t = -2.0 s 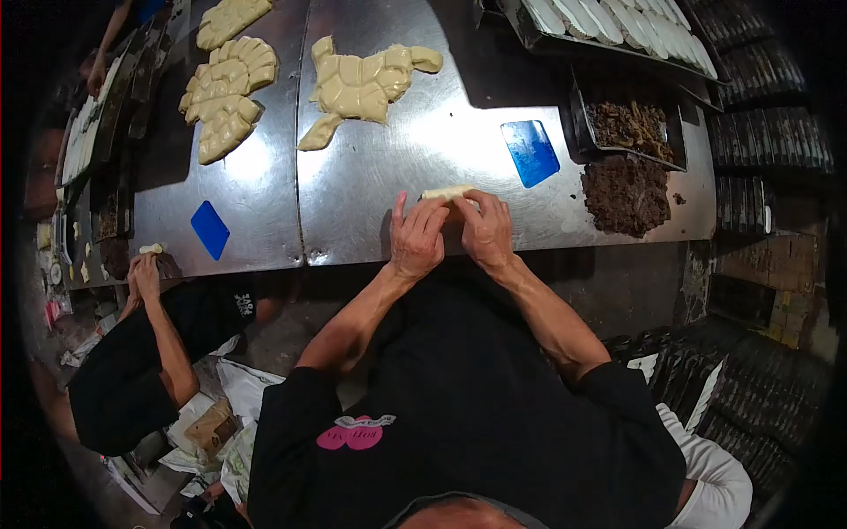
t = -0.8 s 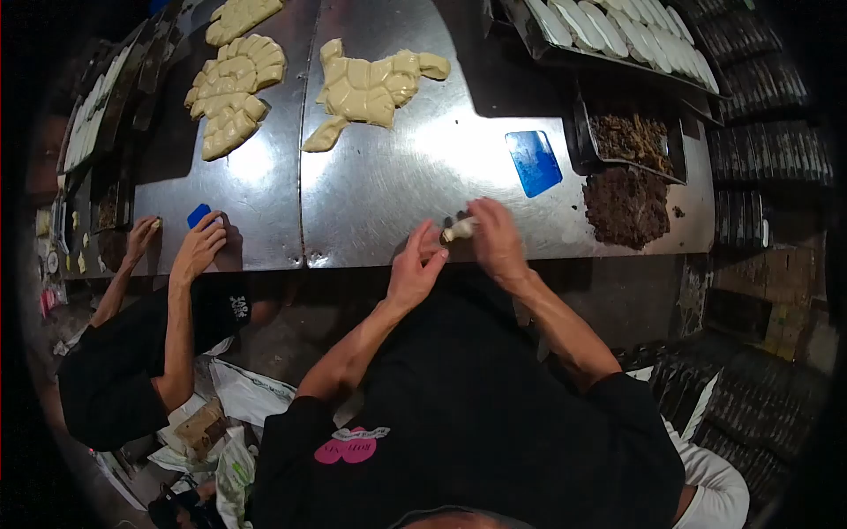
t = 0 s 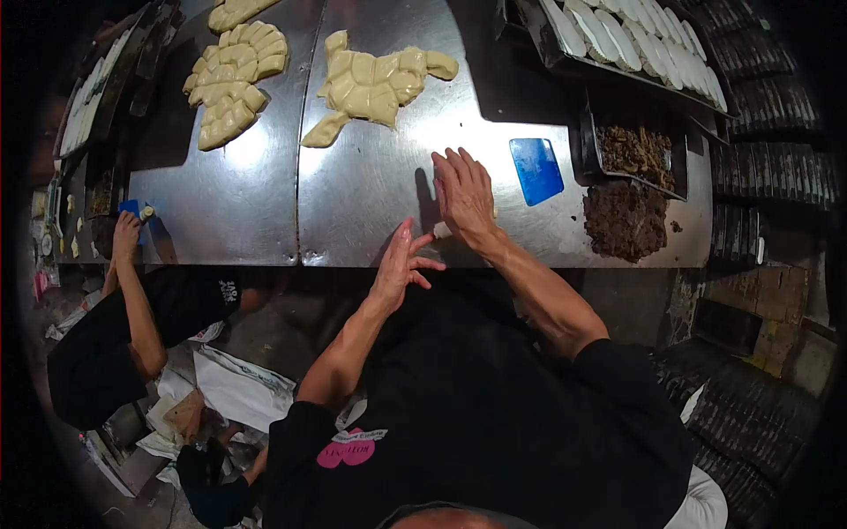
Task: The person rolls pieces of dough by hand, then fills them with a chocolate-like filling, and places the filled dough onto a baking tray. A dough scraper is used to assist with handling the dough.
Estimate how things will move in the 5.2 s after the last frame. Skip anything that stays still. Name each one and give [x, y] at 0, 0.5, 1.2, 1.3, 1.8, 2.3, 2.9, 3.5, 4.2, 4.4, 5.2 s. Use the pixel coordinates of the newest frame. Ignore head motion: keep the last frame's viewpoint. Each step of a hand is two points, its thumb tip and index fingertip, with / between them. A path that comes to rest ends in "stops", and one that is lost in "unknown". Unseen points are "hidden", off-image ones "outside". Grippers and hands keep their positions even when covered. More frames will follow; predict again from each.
blue plastic dough scraper: [536, 171] [529, 171] [440, 200] [440, 203] [469, 193] [518, 160] [533, 168] stops
pale dough piece: [457, 225] [462, 221] [462, 221] [462, 221] [462, 221] [462, 221] [511, 175] [535, 22] [564, 33] stops
pale dough piece: [324, 130] [324, 130] [324, 130] [324, 130] [324, 130] [324, 130] [328, 128] [338, 122] [386, 225] [396, 183] [437, 182]
left hand: [400, 229]/[408, 218] [509, 155]/[507, 156] [424, 240]/[425, 228] [425, 241]/[425, 228] [430, 238]/[427, 226] [422, 239]/[420, 228] [324, 131]/[310, 117] [340, 132]/[332, 121] [378, 210]/[385, 209] [381, 174]/[387, 166] [373, 155]/[395, 168]
right hand: [433, 187]/[433, 158] [552, 165]/[556, 161] [461, 235]/[454, 196] [467, 233]/[456, 194] [493, 214]/[490, 181] [522, 181]/[530, 145] [531, 156]/[523, 153] [552, 21]/[549, 18] [403, 198]/[395, 160] [406, 179]/[403, 150] [499, 113]/[486, 154]

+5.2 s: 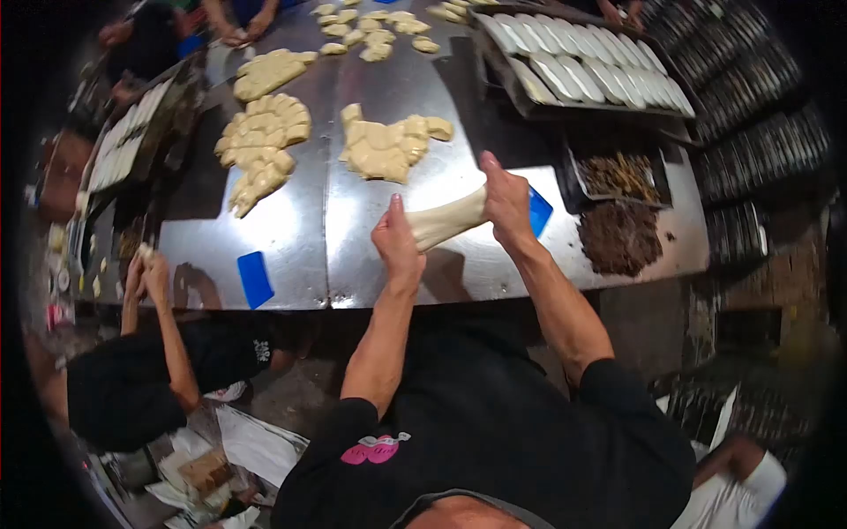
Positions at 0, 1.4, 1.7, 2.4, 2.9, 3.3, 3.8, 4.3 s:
pale dough piece: [446, 220] [462, 235] [458, 240] [462, 240] stops
lump of chocolate filling: hidden [497, 207] [458, 212] [458, 215] [458, 215] [458, 215] [451, 212] [459, 215]
brown banana filling slice: hidden hidden hidden hidden hidden [613, 161] [456, 204] [460, 207]
left hand: [394, 198]/[412, 208] [495, 306]/[500, 266] [483, 311]/[486, 275] [416, 252]/[400, 230] [414, 252]/[400, 229] [484, 293]/[475, 261] [455, 215]/[450, 193] [449, 215]/[450, 202]
right hand: [486, 154]/[481, 189] [499, 213]/[495, 204] [470, 227]/[459, 210] [672, 15]/outside [600, 172]/[599, 168] [612, 158]/[609, 156] [467, 209]/[462, 203] [474, 204]/[468, 198]

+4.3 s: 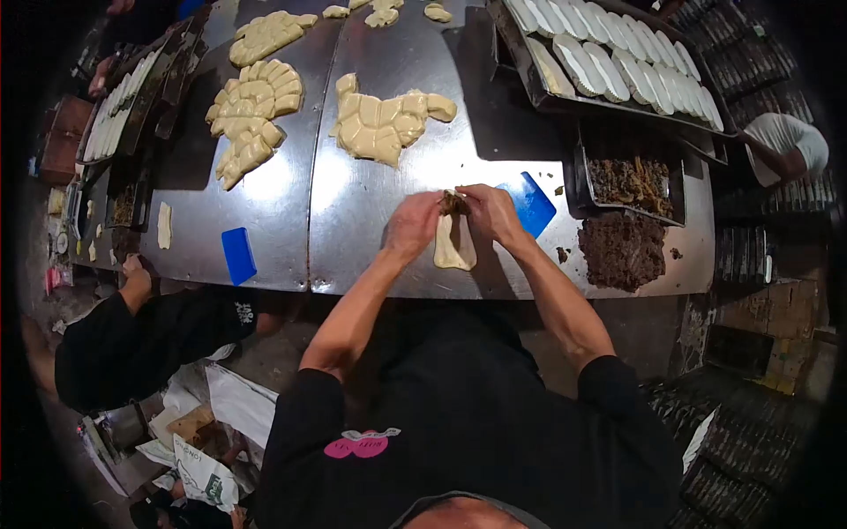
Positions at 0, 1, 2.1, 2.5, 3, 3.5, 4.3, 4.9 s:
blue plastic dough scraper: [528, 205] [528, 205] [528, 205] [528, 205] [528, 205] [528, 205] [425, 251] [453, 239]
pale dough piece: [454, 234] [452, 229] [456, 259] [448, 271] [460, 261] stops
left hand: [438, 208]/[441, 194] [439, 268]/[450, 248] [443, 295]/[453, 277] [420, 293]/[422, 272] [409, 279]/[416, 264] [430, 239]/[431, 228] [424, 277]/[418, 257] [423, 273]/[419, 256]
right hand: [467, 198]/[461, 191] [461, 261]/[456, 243] [462, 290]/[459, 274] [437, 264]/[434, 246] [425, 250]/[423, 224] [483, 209]/[488, 189] [441, 271]/[441, 258] [465, 259]/[468, 249]

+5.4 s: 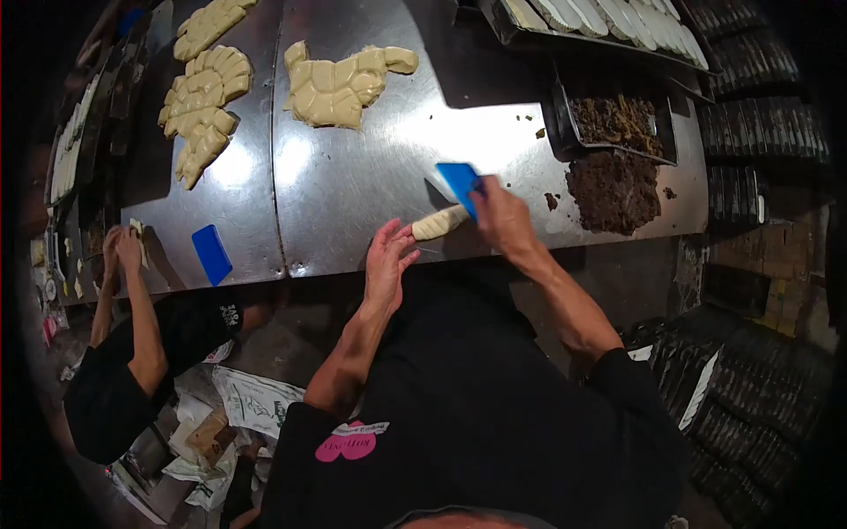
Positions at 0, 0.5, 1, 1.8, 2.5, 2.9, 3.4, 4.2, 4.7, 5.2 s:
blue plastic dough scraper: [459, 185] [491, 158] [491, 158] [491, 158] [491, 158] [491, 158] [491, 158] [467, 139] [562, 189] [584, 187]
pale dough piece: [439, 224] [439, 224] [440, 221] [545, 9] [552, 13] stops
pale dough piece: [400, 60] [400, 60] [400, 60] [400, 60] [400, 60] [400, 60] [452, 109] [416, 164] [348, 221] [351, 225]
left hand: [402, 234]/[398, 219] [399, 239]/[393, 224] [418, 227]/[417, 211] [466, 186]/[467, 175] [358, 192]/[362, 182] [346, 142]/[347, 134] [378, 84]/[378, 60] [423, 159]/[422, 150] [341, 210]/[347, 202] [349, 213]/[350, 204]
right hand: [472, 192]/[480, 183] [479, 200]/[480, 176] [446, 228]/[437, 208] [544, 3]/[551, 6] [513, 227]/[505, 208] [456, 94]/[448, 79] [449, 108]/[447, 110] [462, 146]/[480, 134] [566, 186]/[566, 186] [591, 189]/[597, 188]

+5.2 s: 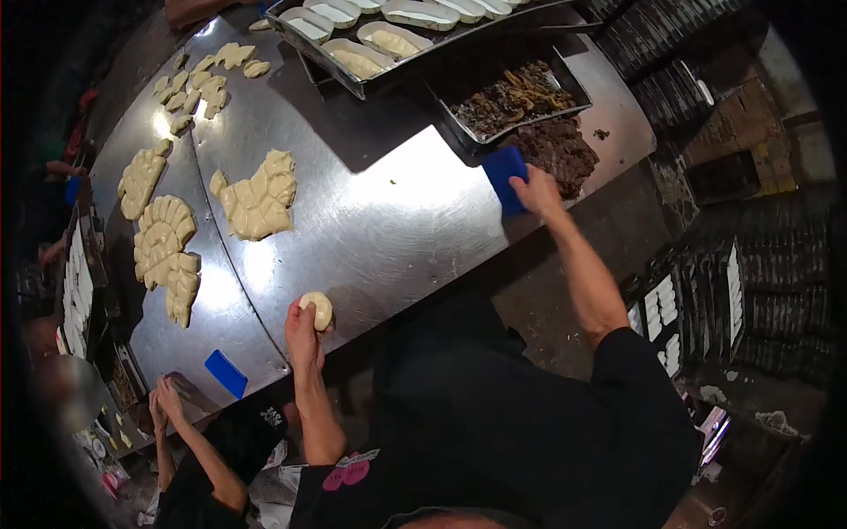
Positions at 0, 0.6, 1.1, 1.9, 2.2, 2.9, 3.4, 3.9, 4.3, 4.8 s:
blue plastic dough scraper: [507, 179] [506, 193] [360, 190] stops
pale dough piece: [316, 311] [329, 309] [321, 251] [332, 240] [338, 235] [350, 258] stops
lump of chocolate filling: hidden hidden hidden hidden hidden [536, 166] [379, 202] [333, 236] stops
left hand: [310, 303]/[309, 293] [319, 296]/[321, 294] [301, 248]/[309, 241] [281, 273]/[296, 258] [306, 282]/[303, 274] [361, 251]/[328, 232] [412, 323]/[401, 285] [344, 267]/[324, 246] [362, 269]/[335, 245] [399, 308]/[373, 280]
right hand: [511, 177]/[519, 173] [506, 192]/[509, 193] [319, 251]/[319, 235] [323, 189]/[334, 210] [337, 294]/[340, 269] [539, 176]/[538, 168] [380, 198]/[370, 196] [348, 249]/[330, 240] [408, 183]/[402, 178] [361, 196]/[345, 189]

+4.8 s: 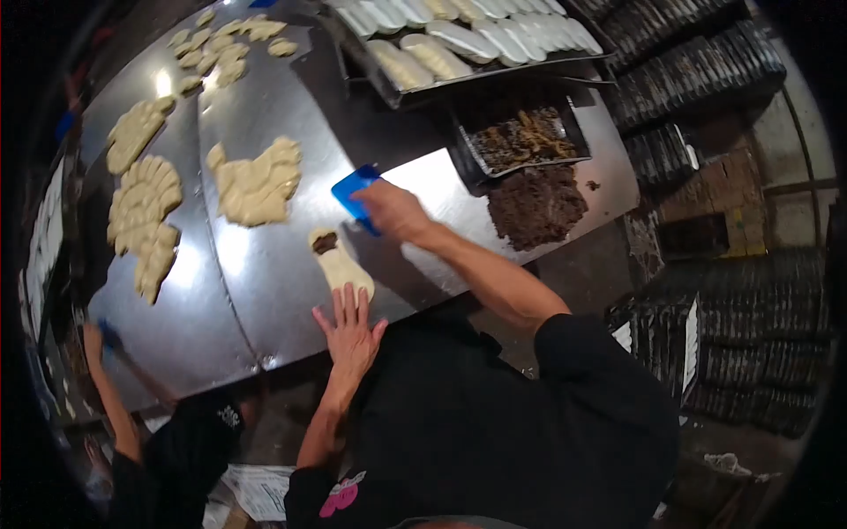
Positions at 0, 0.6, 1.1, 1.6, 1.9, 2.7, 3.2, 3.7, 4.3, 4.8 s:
brown banana filling slice: hidden hidden hidden hidden hidden [373, 198] [313, 246] [317, 244] [317, 243] hidden
left hand: [386, 322]/[365, 290] [331, 301]/[306, 285] [330, 300]/[305, 283] [327, 301]/[306, 282] [331, 299]/[305, 284] [322, 292]/[310, 275] [317, 257]/[306, 242] [319, 253]/[314, 243] [315, 252]/[311, 245] [328, 285]/[320, 261]
right hand: [370, 205]/[356, 195] [512, 149]/[526, 151] [500, 160]/[488, 151] [493, 156]/[494, 143] [494, 129]/[501, 120] [376, 202]/[374, 202] [321, 247]/[316, 241] [331, 244]/[320, 238] [324, 239]/[321, 236] [347, 269]/[332, 254]

